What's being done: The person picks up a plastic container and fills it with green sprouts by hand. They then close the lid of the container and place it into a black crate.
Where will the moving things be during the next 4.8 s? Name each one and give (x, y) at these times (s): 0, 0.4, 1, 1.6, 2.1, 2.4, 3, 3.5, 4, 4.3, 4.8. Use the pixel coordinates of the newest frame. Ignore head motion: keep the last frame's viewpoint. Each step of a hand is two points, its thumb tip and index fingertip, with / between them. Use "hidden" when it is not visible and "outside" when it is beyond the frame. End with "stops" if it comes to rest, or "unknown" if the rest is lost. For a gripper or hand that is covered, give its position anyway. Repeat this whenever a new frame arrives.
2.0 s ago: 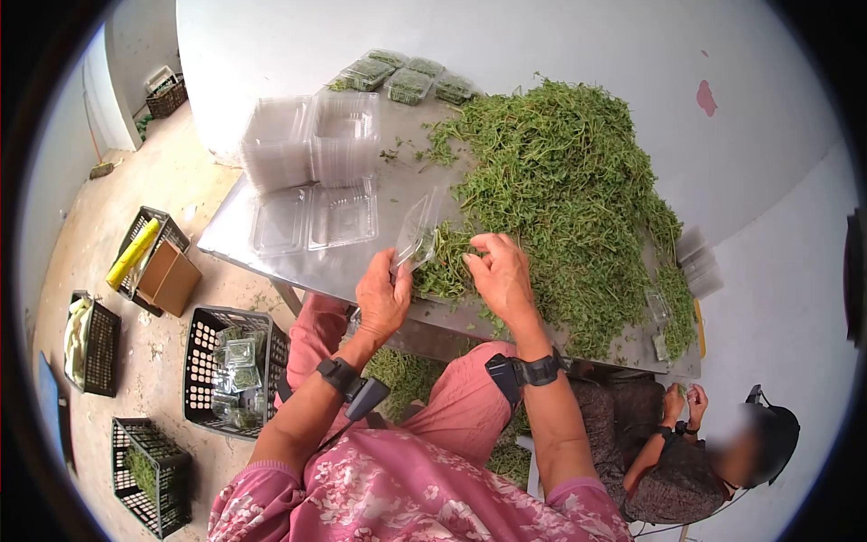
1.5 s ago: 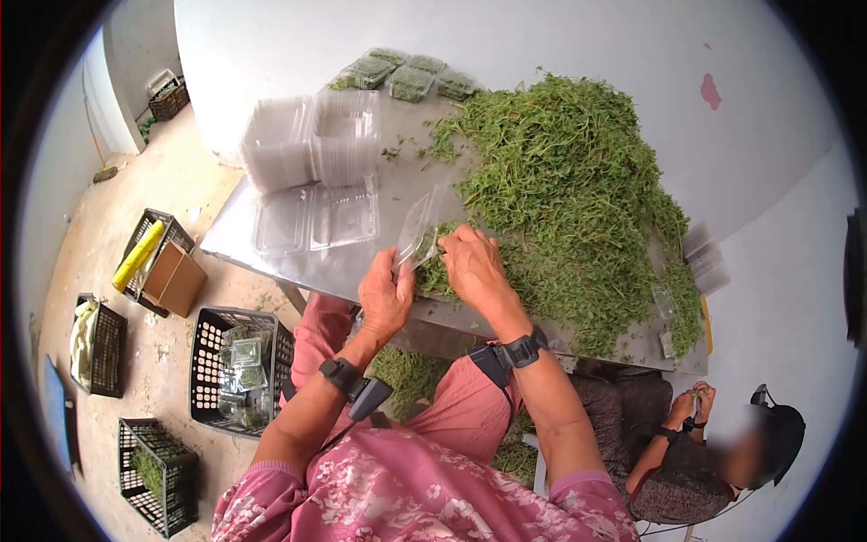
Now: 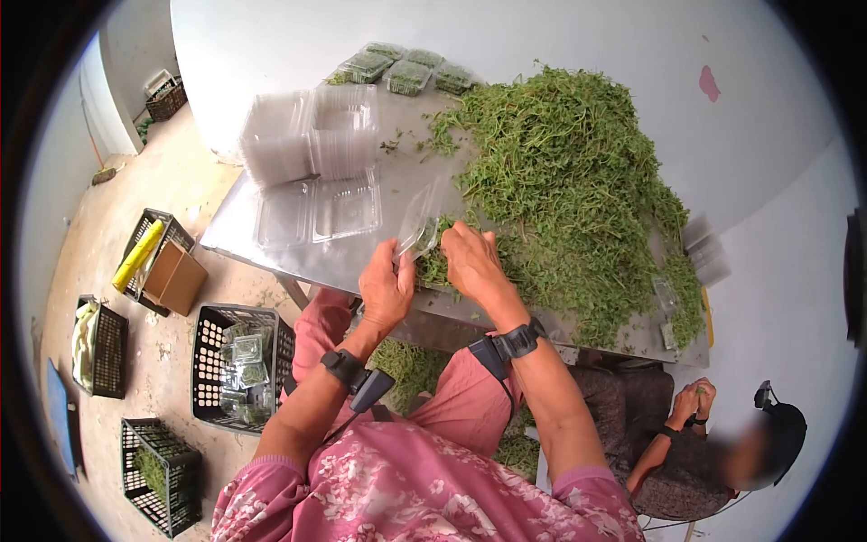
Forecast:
right hand: (455, 250)/(451, 250) (483, 242)/(491, 230) (452, 261)/(458, 257) (432, 270)/(439, 268) (503, 257)/(509, 250) (528, 262)/(531, 251) (518, 269)/(531, 255) (529, 270)/(528, 261) (534, 275)/(541, 266) (527, 282)/(540, 267) (539, 251)/(540, 245)

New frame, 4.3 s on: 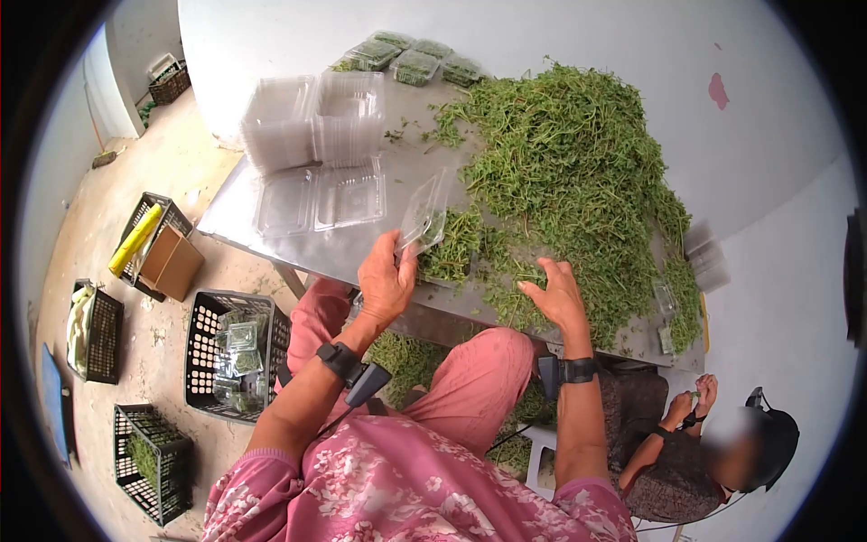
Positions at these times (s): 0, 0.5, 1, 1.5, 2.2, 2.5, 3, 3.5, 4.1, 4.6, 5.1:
right hand: (529, 279)/(543, 264) (543, 249)/(544, 242) (453, 246)/(453, 227) (432, 256)/(432, 252) (432, 253)/(430, 249) (448, 242)/(449, 236) (472, 236)/(474, 234) (471, 232)/(472, 235) (484, 230)/(470, 234) (514, 251)/(515, 245) (517, 315)/(533, 286)

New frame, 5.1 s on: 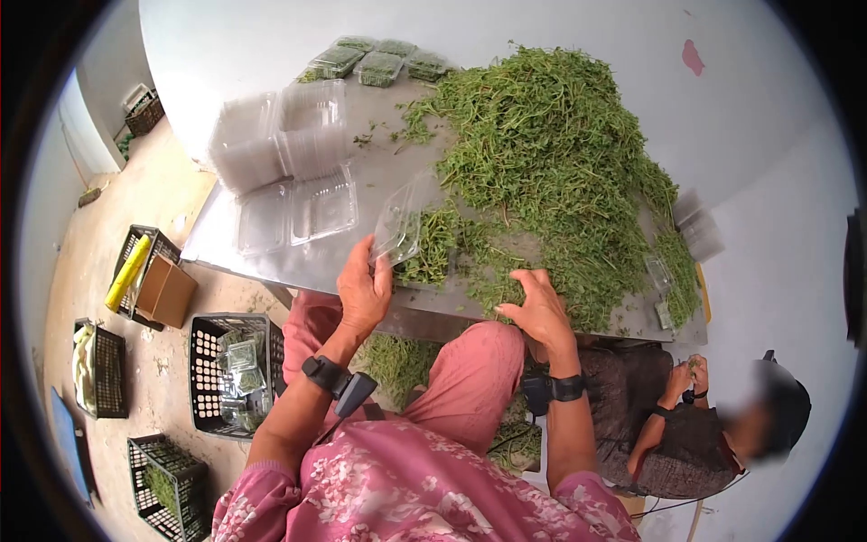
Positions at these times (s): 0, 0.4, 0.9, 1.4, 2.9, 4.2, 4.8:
right hand: (503, 307)/(516, 275) (542, 270)/(539, 259) (579, 293)/(584, 269) (574, 274)/(580, 259) (447, 235)/(446, 221) (448, 240)/(454, 232) (453, 249)/(456, 243)

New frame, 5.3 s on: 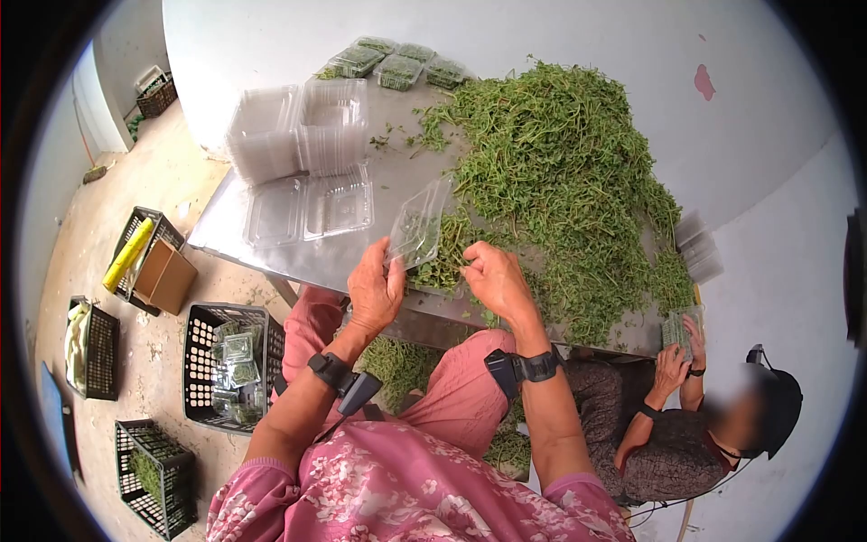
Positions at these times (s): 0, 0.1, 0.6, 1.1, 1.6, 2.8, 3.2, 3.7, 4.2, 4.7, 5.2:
left hand: (398, 259)/(385, 238) (395, 258)/(386, 239) (397, 260)/(385, 240) (397, 260)/(386, 240) (397, 260)/(387, 241) (396, 259)/(387, 241) (398, 259)/(386, 240) (403, 258)/(392, 243) (405, 263)/(384, 233) (426, 296)/(401, 240) (417, 279)/(396, 237)
right hand: (467, 268)/(470, 257) (469, 265)/(470, 257) (445, 267)/(448, 262) (470, 236)/(476, 216) (460, 243)/(462, 227) (465, 253)/(466, 243) (464, 247)/(465, 242) (453, 248)/(460, 237) (452, 252)/(455, 250) stops

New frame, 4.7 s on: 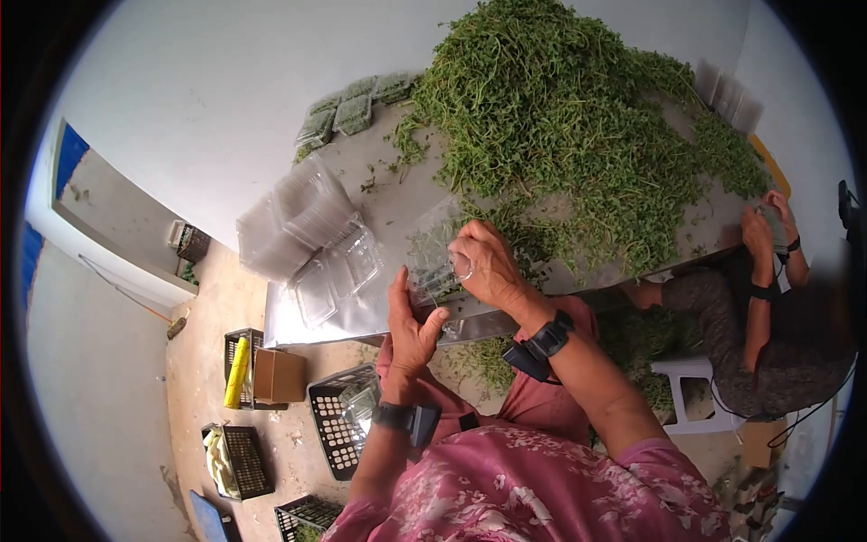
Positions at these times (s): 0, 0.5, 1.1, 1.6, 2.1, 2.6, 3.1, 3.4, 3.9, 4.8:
clear plastic clamshell container with sprouts: (438, 255) (435, 253) (437, 251) (439, 253) (437, 255) (439, 253) (447, 255) (446, 254) (430, 255) (417, 281)
left hand: (446, 306)/(404, 269) (434, 294)/(401, 266) (429, 289)/(402, 269) (431, 290)/(402, 271) (430, 290)/(403, 272) (438, 293)/(403, 272) (439, 295)/(409, 274) (425, 287)/(407, 273) (452, 298)/(415, 276) (401, 263)/(388, 243)
right hand: (458, 255)/(457, 248) (457, 252)/(456, 246) (464, 234)/(463, 233) (461, 230)/(461, 243) (454, 235)/(458, 248) (456, 238)/(461, 242) (476, 239)/(480, 227) (476, 239)/(476, 222) (452, 236)/(438, 216) (435, 266)/(419, 253)

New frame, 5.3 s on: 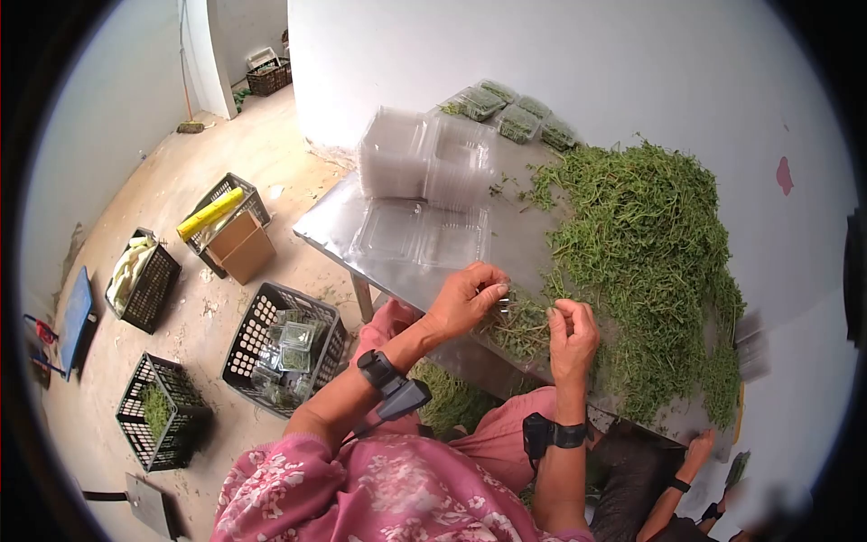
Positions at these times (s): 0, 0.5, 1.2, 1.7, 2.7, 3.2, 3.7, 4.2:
clear plastic clamshell container with sprouts: (516, 325) (470, 376) (428, 415) (427, 415) (427, 417) (422, 417) (411, 400) (277, 360)
left hand: (503, 290)/(502, 283) (449, 335)/(444, 333) (413, 377)/(413, 377) (411, 377)/(411, 377) (410, 381)/(408, 380) (406, 380)/(403, 381) (376, 369)/(375, 377) (258, 377)/(261, 381)
right hand: (552, 311)/(559, 306) (503, 345)/(508, 350) (455, 388)/(458, 399) (466, 401)/(464, 403) (463, 401)/(465, 408) (458, 399)/(459, 405) (457, 390)/(454, 390) (452, 396)/(450, 396)

